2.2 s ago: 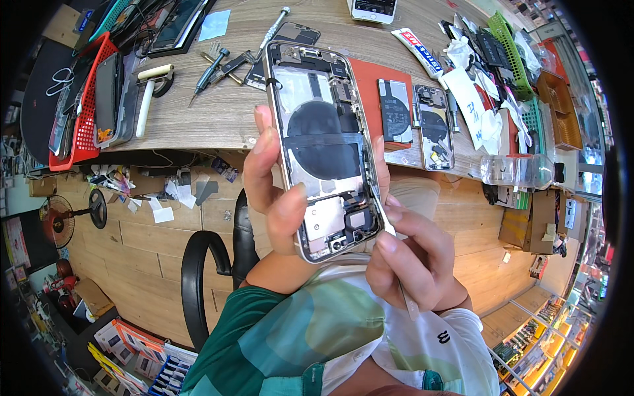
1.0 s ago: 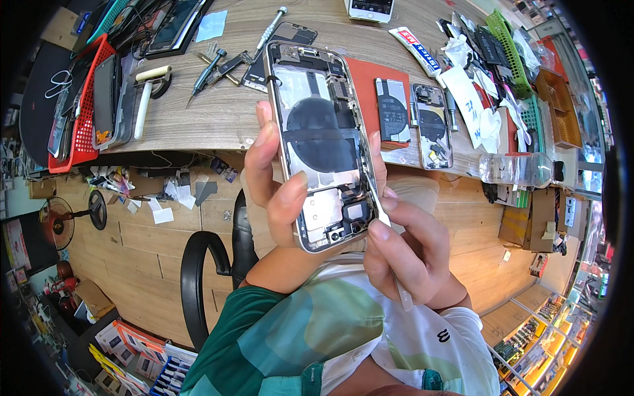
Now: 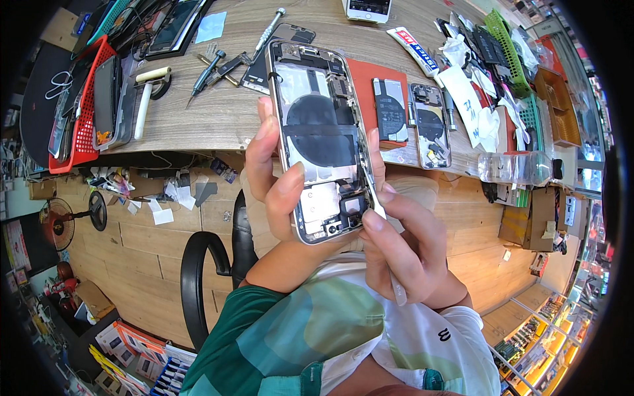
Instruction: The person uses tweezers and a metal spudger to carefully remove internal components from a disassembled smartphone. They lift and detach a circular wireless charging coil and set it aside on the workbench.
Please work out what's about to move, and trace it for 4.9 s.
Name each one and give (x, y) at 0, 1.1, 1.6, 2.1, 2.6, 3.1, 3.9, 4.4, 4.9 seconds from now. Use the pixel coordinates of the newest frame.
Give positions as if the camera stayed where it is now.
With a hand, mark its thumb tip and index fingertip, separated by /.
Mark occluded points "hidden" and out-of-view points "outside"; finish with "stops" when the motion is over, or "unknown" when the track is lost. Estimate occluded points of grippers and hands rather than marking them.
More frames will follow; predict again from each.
opened smartphone chassis: (320, 142) (320, 139) (325, 140) (325, 138) (344, 130) (382, 174) (385, 198) stops
metal tweezers: (382, 222) (378, 219) (383, 227) (380, 218) (416, 242) (482, 205) (437, 250) (429, 261) (427, 259)
left hand: (377, 134)/(305, 159) (377, 136)/(303, 158) (377, 135)/(305, 160) (382, 135)/(298, 157) (394, 143)/(302, 119) (392, 223)/(364, 97) (385, 257)/(396, 130) stops
right hand: (365, 232)/(364, 212) (356, 229)/(357, 209) (352, 232)/(369, 200) (357, 229)/(359, 201) (387, 241)/(403, 208) (450, 207)/(448, 173) (420, 237)/(405, 222) (421, 244)/(392, 222) (398, 244)/(403, 223)

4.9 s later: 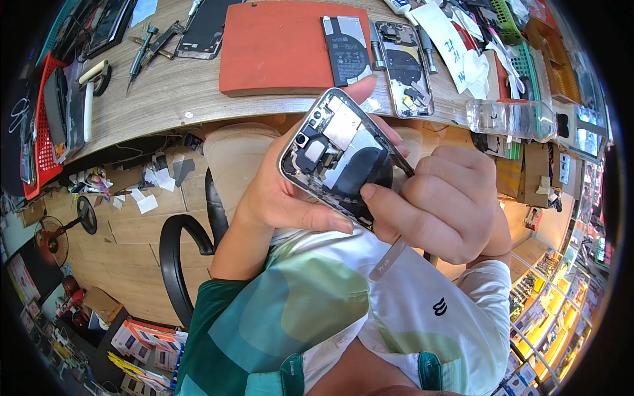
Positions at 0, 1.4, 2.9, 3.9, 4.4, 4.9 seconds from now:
metal tweezers: (408, 234) (413, 219) (414, 217) (435, 204) (449, 187) (451, 184)
left hand: (351, 237)/(356, 78) (353, 243)/(372, 96) (357, 233)/(373, 95) (359, 232)/(357, 80) stops
right hand: (371, 215)/(373, 190) (373, 206)/(380, 174) (369, 191)/(373, 173) (395, 171)/(400, 156) (403, 165)/(416, 150) (405, 163)/(417, 147)

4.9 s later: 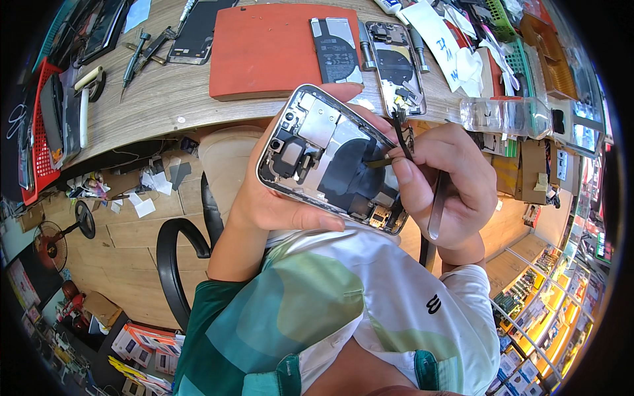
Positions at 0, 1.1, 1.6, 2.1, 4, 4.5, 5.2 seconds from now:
opened smartphone chassis: (335, 160) (325, 140) (334, 132) (334, 134) (339, 164) stops
metal tweezers: (442, 184) (407, 212) (398, 207) (398, 208) (366, 174) (365, 167) (361, 163)
left hand: (350, 237)/(348, 86) (266, 148)/(352, 87) (265, 112)/(349, 92) (259, 112)/(351, 89) (325, 183)/(356, 146) (323, 181)/(356, 143) (322, 170)/(356, 147)
right hand: (395, 163)/(407, 148) (368, 189)/(370, 161) (368, 174)/(366, 157) (359, 179)/(364, 154) (364, 166)/(334, 127) (367, 159)/(355, 132) (354, 153)/(340, 131)

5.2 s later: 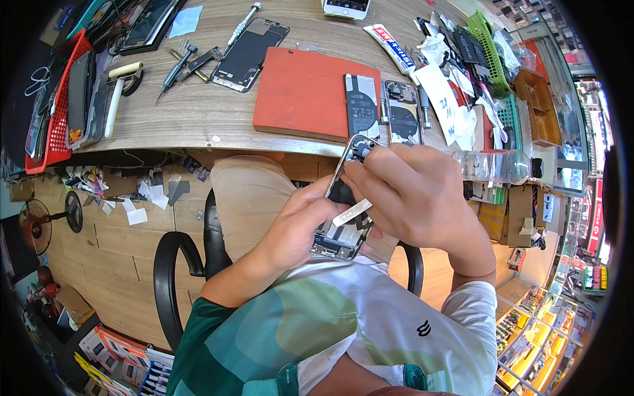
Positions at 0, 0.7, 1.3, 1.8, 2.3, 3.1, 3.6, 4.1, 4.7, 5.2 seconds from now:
opened smartphone chassis: (353, 198) (349, 195) (347, 194) (348, 195) (335, 190) (329, 191) (335, 190) stops
metal tweezers: (372, 200) (367, 182) (367, 195) (365, 183) (382, 116) (421, 83) (467, 134) (466, 158) (407, 235) (406, 233)
left hand: (338, 203)/(367, 188) (342, 202)/(364, 181) (329, 191)/(358, 185) (338, 203)/(362, 181) (319, 202)/(349, 176) (303, 198)/(347, 178) (298, 177)/(352, 167) (291, 171)/(351, 163) (284, 180)/(355, 170) (290, 187)/(362, 170)
right hand: (366, 192)/(359, 172) (356, 179)/(354, 165) (362, 185)/(352, 160) (357, 187)/(357, 170) (361, 120)/(360, 105) (394, 76)/(387, 65) (487, 116)/(440, 92) (494, 165)/(457, 137) (396, 234)/(396, 221) (393, 227)/(396, 215)

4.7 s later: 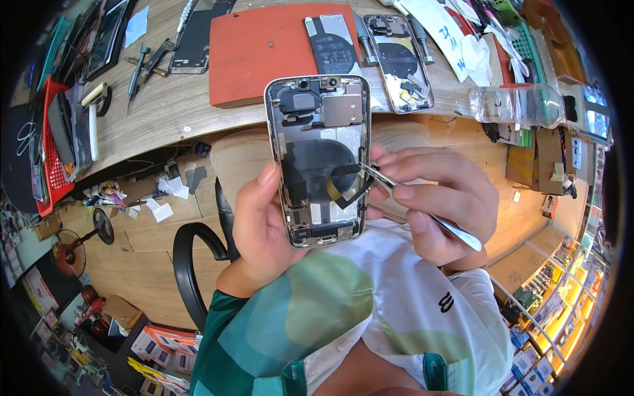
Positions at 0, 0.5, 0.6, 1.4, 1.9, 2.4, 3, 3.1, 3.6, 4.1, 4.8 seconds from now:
metal tweezers: (416, 205) (414, 202) (414, 202) (393, 195) (406, 206) (395, 206) (392, 199) (398, 204) (422, 188) (423, 201) (405, 199)
left hand: (252, 160)/(343, 128) (257, 167)/(349, 127) (255, 166)/(347, 126) (243, 159)/(337, 123) (250, 171)/(351, 131) (242, 165)/(337, 125) (242, 164)/(333, 123) (242, 163)/(333, 123) (248, 152)/(342, 128) (325, 177)/(342, 128) (323, 184)/(341, 142)
right hand: (403, 204)/(399, 189) (400, 193)/(398, 180) (400, 192)/(397, 178) (388, 202)/(377, 191) (394, 200)/(392, 187) (389, 205)/(380, 193) (384, 205)/(380, 195) (391, 205)/(382, 192) (419, 198)/(403, 167) (421, 219)/(409, 180) (393, 200)/(393, 173)

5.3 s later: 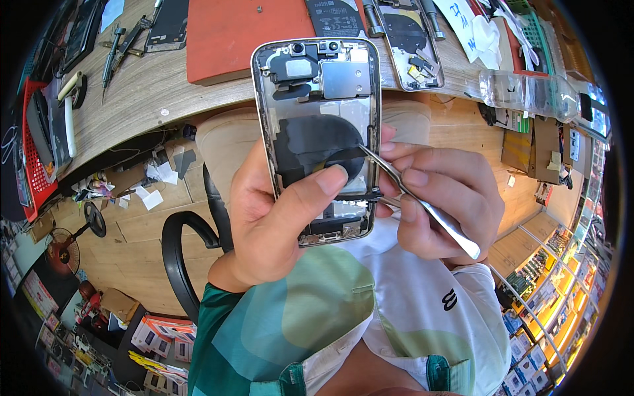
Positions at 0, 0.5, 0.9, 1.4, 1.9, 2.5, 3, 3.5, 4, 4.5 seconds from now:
opened smartphone chassis: (319, 143) (324, 143) (323, 143) (323, 142) (328, 143) (326, 146) (328, 147) (319, 156) (323, 158) (326, 160)
metal tweezers: (416, 196) (408, 198) (408, 195) (404, 198) (420, 198) (421, 198) (426, 189) (422, 194) (426, 186) (427, 178)
left hand: (333, 172)/(350, 118) (332, 173)/(356, 122) (331, 173)/(358, 122) (329, 181)/(356, 115) (331, 182)/(362, 120) (329, 196)/(373, 137) (336, 167)/(363, 132) (325, 141)/(338, 102) (320, 154)/(346, 103) (315, 149)/(352, 110)
right hand: (397, 190)/(405, 174) (386, 195)/(399, 182) (385, 195)/(396, 178) (390, 200)/(391, 187) (396, 199)/(403, 181) (396, 204)/(405, 194) (411, 195)/(411, 182) (405, 197)/(403, 184) (405, 190)/(406, 164) (409, 187)/(406, 164)

